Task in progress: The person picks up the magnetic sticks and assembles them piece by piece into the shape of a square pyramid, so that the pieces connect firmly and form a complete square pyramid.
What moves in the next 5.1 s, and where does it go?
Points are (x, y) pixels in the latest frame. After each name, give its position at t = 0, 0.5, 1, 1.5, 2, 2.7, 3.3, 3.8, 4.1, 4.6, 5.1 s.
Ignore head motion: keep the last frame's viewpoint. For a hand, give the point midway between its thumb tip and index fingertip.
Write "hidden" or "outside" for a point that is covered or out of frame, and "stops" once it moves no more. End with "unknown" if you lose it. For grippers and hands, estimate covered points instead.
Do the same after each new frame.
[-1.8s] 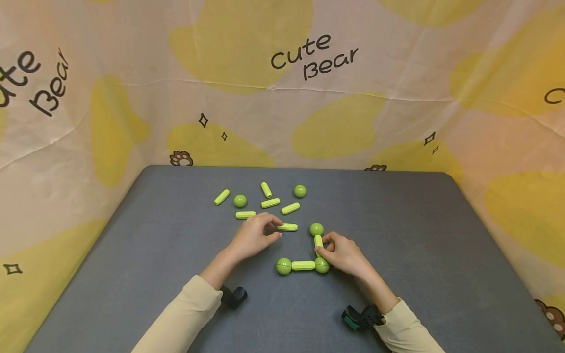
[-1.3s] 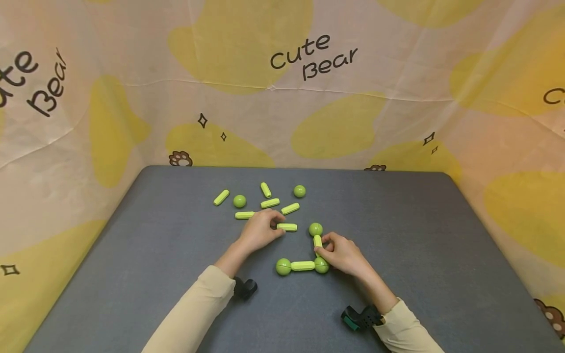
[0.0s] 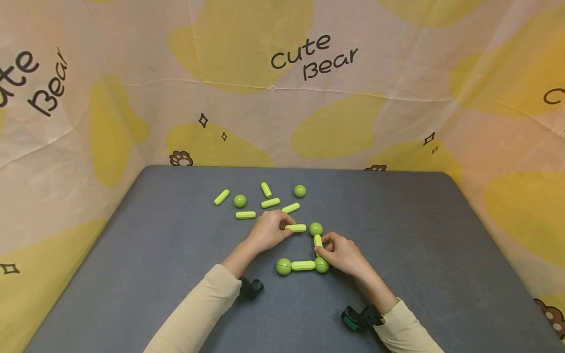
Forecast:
left hand: (290, 228) (293, 230) (293, 230) (293, 230) (294, 230) (288, 226) (255, 201) (241, 195) stops
right hand: (316, 247) (315, 248) (314, 247) (319, 234) (311, 228) stops

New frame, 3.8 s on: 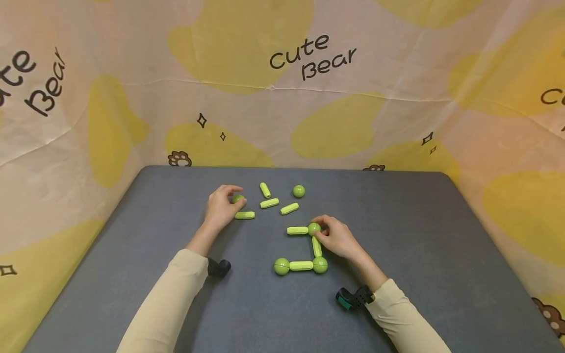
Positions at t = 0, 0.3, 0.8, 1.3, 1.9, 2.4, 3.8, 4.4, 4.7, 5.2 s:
green magnetic ball: (238, 200) (239, 201) (239, 200) (240, 198) (254, 209) (266, 220) (280, 232) stops
left hand: (240, 195) (240, 196) (238, 197) (240, 195) (253, 207) (267, 219) (281, 232) (279, 229) (267, 217) (247, 208)

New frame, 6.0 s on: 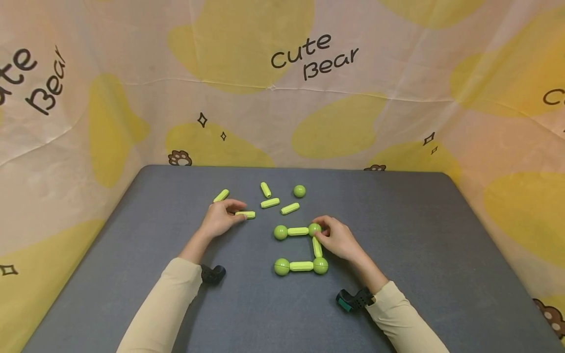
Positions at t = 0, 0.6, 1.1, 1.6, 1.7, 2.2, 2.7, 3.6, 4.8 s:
green magnetic stick: (245, 215) (245, 214) (245, 215) (250, 220) (251, 222) (261, 233) (269, 243) (273, 246) (280, 246)
left hand: (242, 212) (243, 215) (243, 215) (247, 220) (249, 222) (259, 234) (266, 245) (271, 243) (277, 245)

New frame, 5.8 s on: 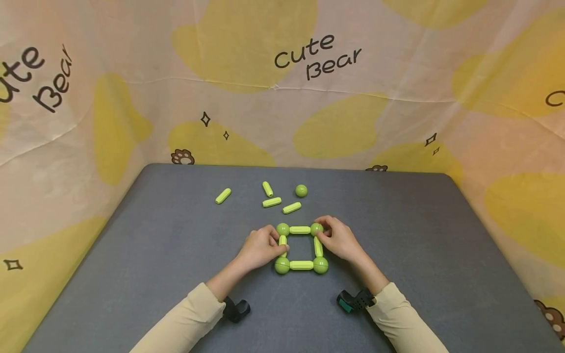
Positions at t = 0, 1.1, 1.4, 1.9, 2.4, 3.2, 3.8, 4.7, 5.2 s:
green magnetic stick: (292, 208) (292, 208) (292, 208) (292, 208) (293, 207) (294, 203) (290, 204) (283, 234) (283, 251)
left hand: (279, 245) (272, 211) (281, 205) (287, 205) (290, 208) (290, 204) (287, 204) (282, 238) (281, 256)

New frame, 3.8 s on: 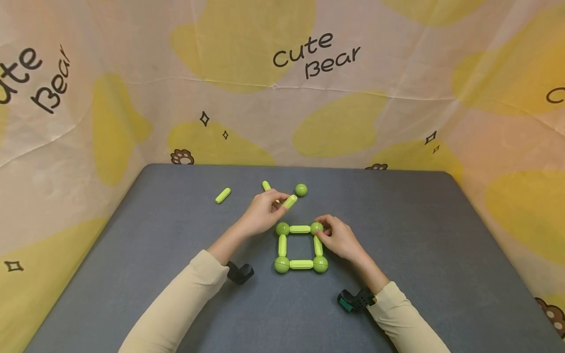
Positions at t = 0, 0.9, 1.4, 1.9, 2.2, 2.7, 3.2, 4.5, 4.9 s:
green magnetic stick: (300, 228) (300, 228) (300, 228) (300, 228) (300, 228) (300, 228) (300, 228) (313, 229) (312, 228)
green magnetic ball: (282, 228) (282, 228) (282, 228) (282, 228) (282, 228) (282, 228) (283, 228) (276, 240) (277, 243)
green magnetic stick: (282, 245) (282, 245) (282, 245) (282, 245) (282, 245) (282, 245) (282, 245) (289, 254) (292, 256)
green magnetic stick: (290, 203) (283, 234) (282, 250) (282, 254) (282, 254) (282, 254) (282, 254) (302, 257) (307, 258)
left hand: (287, 204) (281, 238) (280, 255) (281, 260) (281, 259) (273, 249) (278, 228) (276, 240) (276, 244)
right hand: (312, 228) (312, 228) (312, 228) (312, 228) (312, 228) (317, 230) (316, 248) (319, 238) (319, 235)

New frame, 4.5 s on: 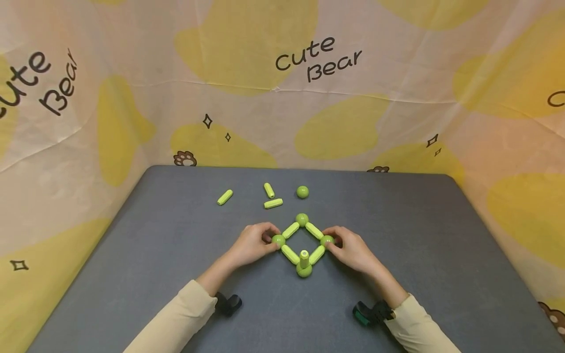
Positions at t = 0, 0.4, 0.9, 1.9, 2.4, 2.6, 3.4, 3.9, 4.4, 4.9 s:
green magnetic stick: (273, 203) (273, 203) (273, 203) (275, 202) (274, 202) (274, 202) (274, 205) (278, 212) (278, 227) (280, 235)
left hand: (277, 241) (277, 245) (271, 227) (270, 201) (271, 202) (271, 202) (272, 205) (275, 214) (277, 229) (279, 238)

